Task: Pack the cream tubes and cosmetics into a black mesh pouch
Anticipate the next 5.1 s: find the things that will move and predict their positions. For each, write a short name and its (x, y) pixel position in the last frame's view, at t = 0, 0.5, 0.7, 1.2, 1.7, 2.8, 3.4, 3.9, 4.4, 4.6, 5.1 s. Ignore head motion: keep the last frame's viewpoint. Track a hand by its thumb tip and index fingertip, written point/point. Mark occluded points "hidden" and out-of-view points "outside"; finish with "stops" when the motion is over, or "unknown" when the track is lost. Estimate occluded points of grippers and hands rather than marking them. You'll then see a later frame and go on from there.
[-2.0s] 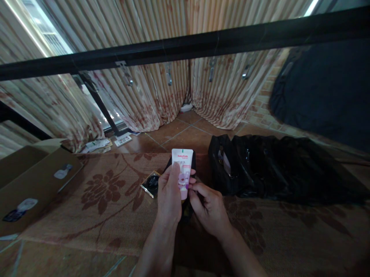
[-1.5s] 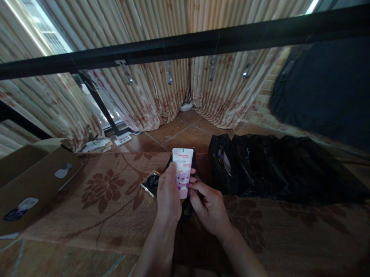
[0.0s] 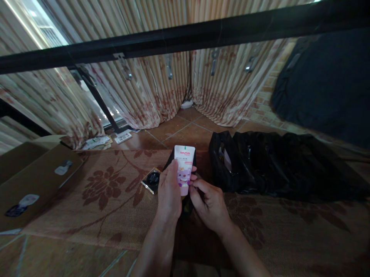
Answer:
left hand: (178, 160)/(189, 162) (180, 160)/(190, 163) (179, 160)/(190, 163) (181, 160)/(191, 164) (182, 160)/(191, 163) (182, 161)/(191, 165) (176, 160)/(190, 163) (186, 165)/(184, 158) (186, 166)/(182, 159) (187, 167)/(184, 159) (186, 168)/(185, 161)
right hand: (191, 189)/(187, 192) (191, 189)/(188, 194) (191, 189)/(187, 193) (190, 189)/(188, 194) (191, 189)/(188, 194) (191, 189)/(189, 194) (191, 188)/(188, 193) (191, 189)/(186, 192) (184, 194)/(184, 191) stops

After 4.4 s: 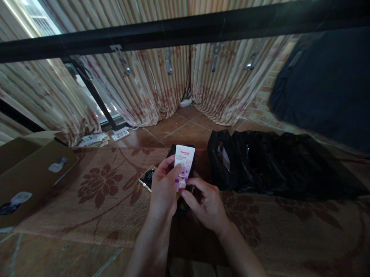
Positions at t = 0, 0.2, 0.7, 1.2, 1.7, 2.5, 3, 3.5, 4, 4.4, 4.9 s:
left hand: (184, 164)/(180, 157) (186, 165)/(183, 157) (184, 166)/(183, 159) (185, 166)/(183, 159) (184, 166)/(182, 160) (184, 165)/(183, 160) (189, 166)/(185, 160) (194, 172)/(186, 159) (183, 161)/(188, 163) (177, 157)/(188, 164) (171, 156)/(186, 166)

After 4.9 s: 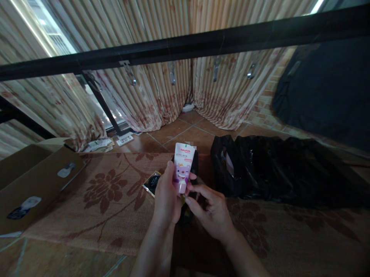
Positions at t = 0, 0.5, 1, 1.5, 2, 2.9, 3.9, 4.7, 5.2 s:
left hand: (176, 162)/(190, 172) (194, 174)/(192, 168) (193, 174)/(193, 170) (193, 174)/(193, 170) (194, 174)/(193, 171) (193, 174)/(192, 170) (186, 166)/(190, 168) stops

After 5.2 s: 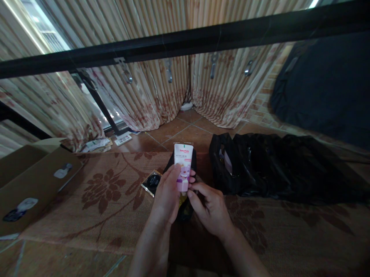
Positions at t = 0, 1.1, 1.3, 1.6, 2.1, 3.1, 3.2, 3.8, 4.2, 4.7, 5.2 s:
white and pink cream tube: (183, 165) (183, 166) (183, 166) (183, 166) (182, 164) (186, 164) (187, 164) (181, 165) (176, 167) (182, 173) (184, 174)
black mesh pouch: (184, 202) (184, 203) (184, 203) (184, 203) (184, 201) (187, 202) (187, 201) (185, 194) (186, 197) (187, 203) (188, 206)
left hand: (182, 164)/(188, 167) (183, 164)/(188, 168) (183, 164)/(188, 167) (183, 164)/(189, 167) (181, 165)/(186, 164) (190, 172)/(181, 162) (190, 172)/(180, 162) (186, 167)/(176, 158) (187, 171)/(179, 156) (191, 175)/(189, 162) (191, 177)/(191, 163)

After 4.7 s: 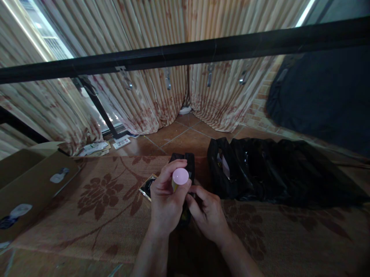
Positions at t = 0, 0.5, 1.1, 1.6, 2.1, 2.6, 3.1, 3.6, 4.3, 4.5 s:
black mesh pouch: (186, 208) (186, 211) (187, 211) (184, 159) stops
left hand: (189, 180)/(187, 167) (189, 181)/(189, 167) (190, 183)/(191, 169) (191, 184)/(192, 169) stops

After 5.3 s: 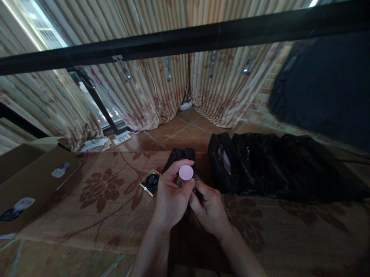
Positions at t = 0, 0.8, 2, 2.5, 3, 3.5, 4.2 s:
white and pink cream tube: (186, 174) (182, 179) (170, 188) stops
square glittery compact case: (150, 182) (150, 182) (156, 179) (143, 162) (158, 162) (161, 164) (168, 165)
black mesh pouch: (184, 154) (187, 195) (177, 188) (177, 187) (179, 192) (178, 192) (178, 195)
left hand: (191, 180)/(194, 165) (180, 181)/(190, 171) (158, 190)/(154, 174) (143, 162)/(145, 157) (141, 156)/(166, 154) (166, 166)/(164, 165) (167, 175)/(164, 162)

